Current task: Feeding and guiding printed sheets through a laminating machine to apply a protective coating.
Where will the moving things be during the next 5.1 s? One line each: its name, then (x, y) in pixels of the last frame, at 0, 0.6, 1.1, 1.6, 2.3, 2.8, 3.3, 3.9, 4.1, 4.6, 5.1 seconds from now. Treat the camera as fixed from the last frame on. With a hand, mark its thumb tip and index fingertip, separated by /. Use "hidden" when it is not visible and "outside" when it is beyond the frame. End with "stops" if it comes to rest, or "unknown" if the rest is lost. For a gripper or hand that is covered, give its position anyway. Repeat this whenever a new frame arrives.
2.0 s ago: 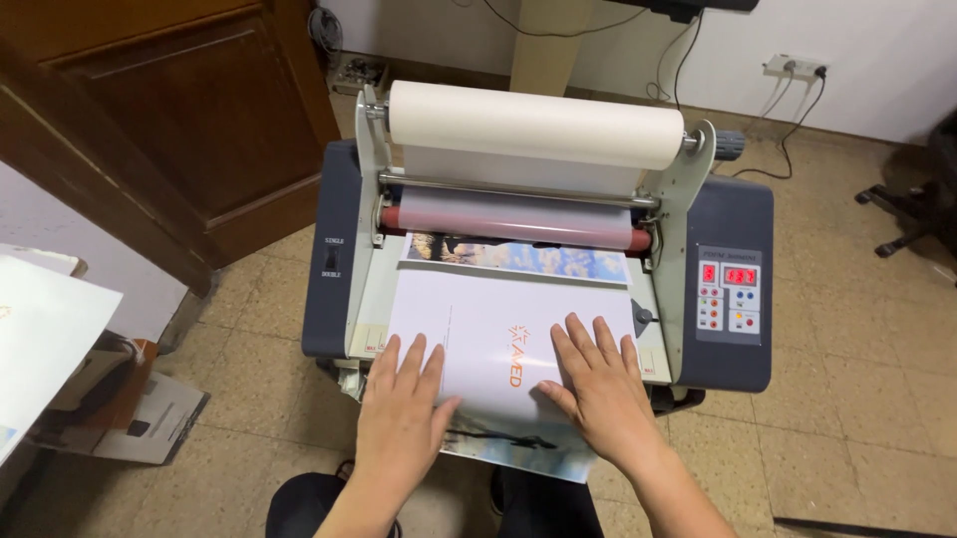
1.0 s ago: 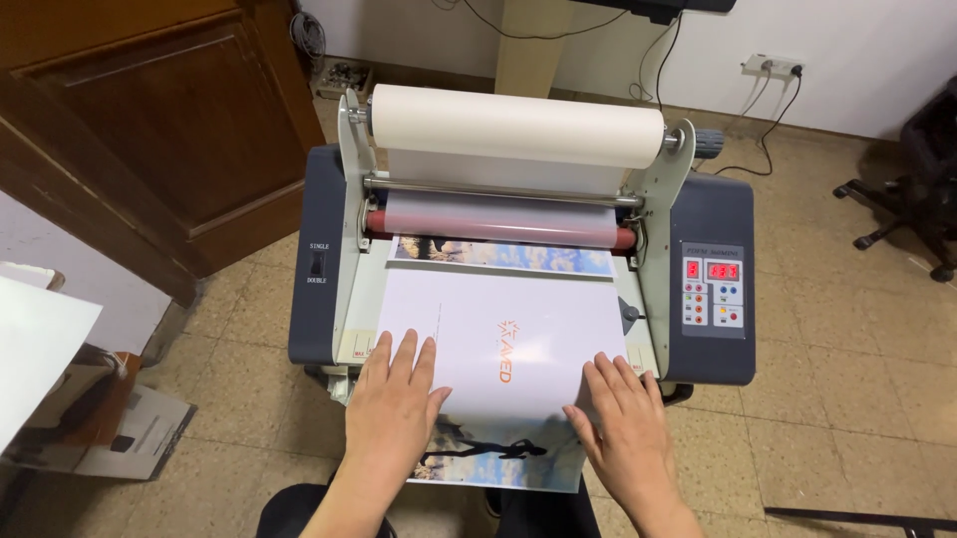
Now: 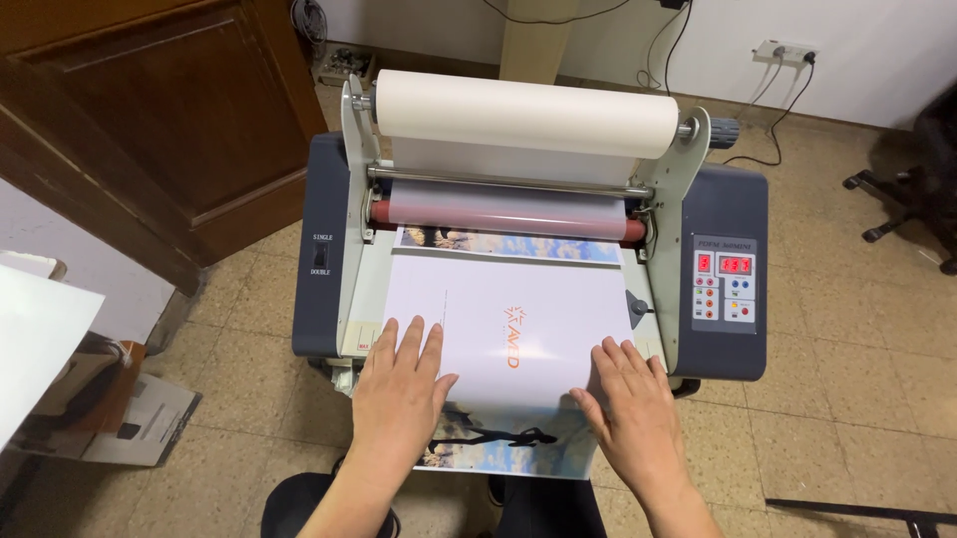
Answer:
printed sheet with orange logo and runner photo: (508, 390) (508, 390) (508, 386) (509, 384) (507, 383) (507, 381) (507, 380) (506, 378) (507, 375) stops
left hand: (453, 377)/(436, 330) (453, 375)/(435, 328) (455, 369)/(436, 323) (455, 366)/(436, 320) (458, 358)/(436, 314) (458, 357)/(436, 312) (458, 355)/(437, 311) (458, 351)/(437, 308) (458, 350)/(436, 306) (459, 346)/(437, 302) (458, 340)/(437, 297)
right hand: (575, 395)/(595, 350) (574, 394)/(595, 348) (572, 389)/(595, 343) (570, 384)/(594, 337) (569, 377)/(593, 332) (567, 377)/(593, 332) (568, 375)/(593, 331) (568, 371)/(593, 327) (567, 368)/(591, 326) (567, 363)/(590, 321) (566, 356)/(590, 316)

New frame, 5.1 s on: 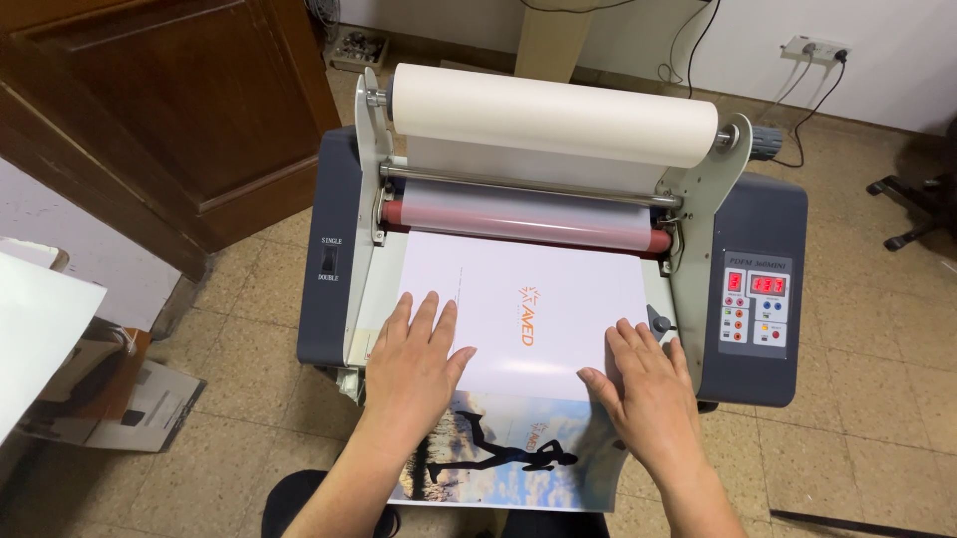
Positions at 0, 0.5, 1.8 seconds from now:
left hand: (471, 351)/(450, 304) (471, 344)/(450, 299) (472, 334)/(456, 286)

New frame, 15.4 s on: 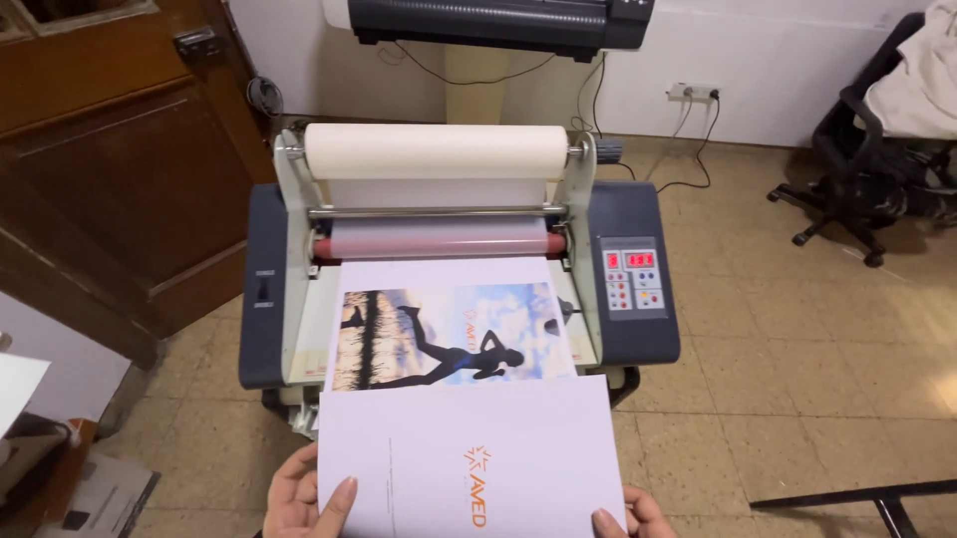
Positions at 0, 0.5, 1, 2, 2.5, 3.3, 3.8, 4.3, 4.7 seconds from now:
printed sheet with orange logo and runner photo: (473, 501) (461, 494) (460, 511) (441, 505) (440, 505) (440, 504) stops
right hand: (600, 512)/(604, 495) (582, 494)/(597, 462) (574, 482)/(597, 436) (502, 448)/(521, 383) stops

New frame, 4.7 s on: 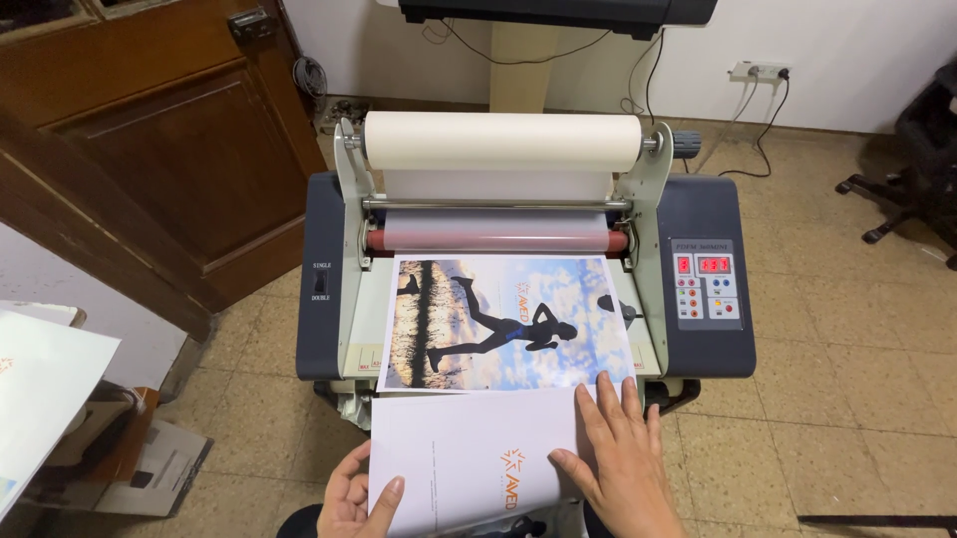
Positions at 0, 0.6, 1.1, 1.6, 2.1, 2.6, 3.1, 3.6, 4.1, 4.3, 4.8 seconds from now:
printed sheet with orange logo and runner photo: (490, 505) (490, 507) (493, 502) (490, 492) (486, 493) (483, 495) (479, 480) (481, 482) (494, 489) (496, 493) (499, 500)
left hand: (402, 479)/(371, 448) (402, 478)/(373, 446) (403, 475)/(373, 440) (400, 454)/(374, 423) (401, 458)/(372, 425) (399, 456)/(372, 422) (394, 453)/(373, 421) (388, 449)/(368, 422) (385, 437)/(366, 417) (385, 438)/(366, 417) (458, 434)/(457, 395)
right hand: (557, 454)/(581, 386) (557, 454)/(580, 385) (530, 457)/(557, 385) (489, 451)/(512, 377) (487, 451)/(509, 376) (486, 450)/(509, 379) (628, 427)/(647, 409) (604, 430)/(612, 416) (605, 444)/(608, 438) (606, 451)/(608, 447) (609, 443)/(610, 437)

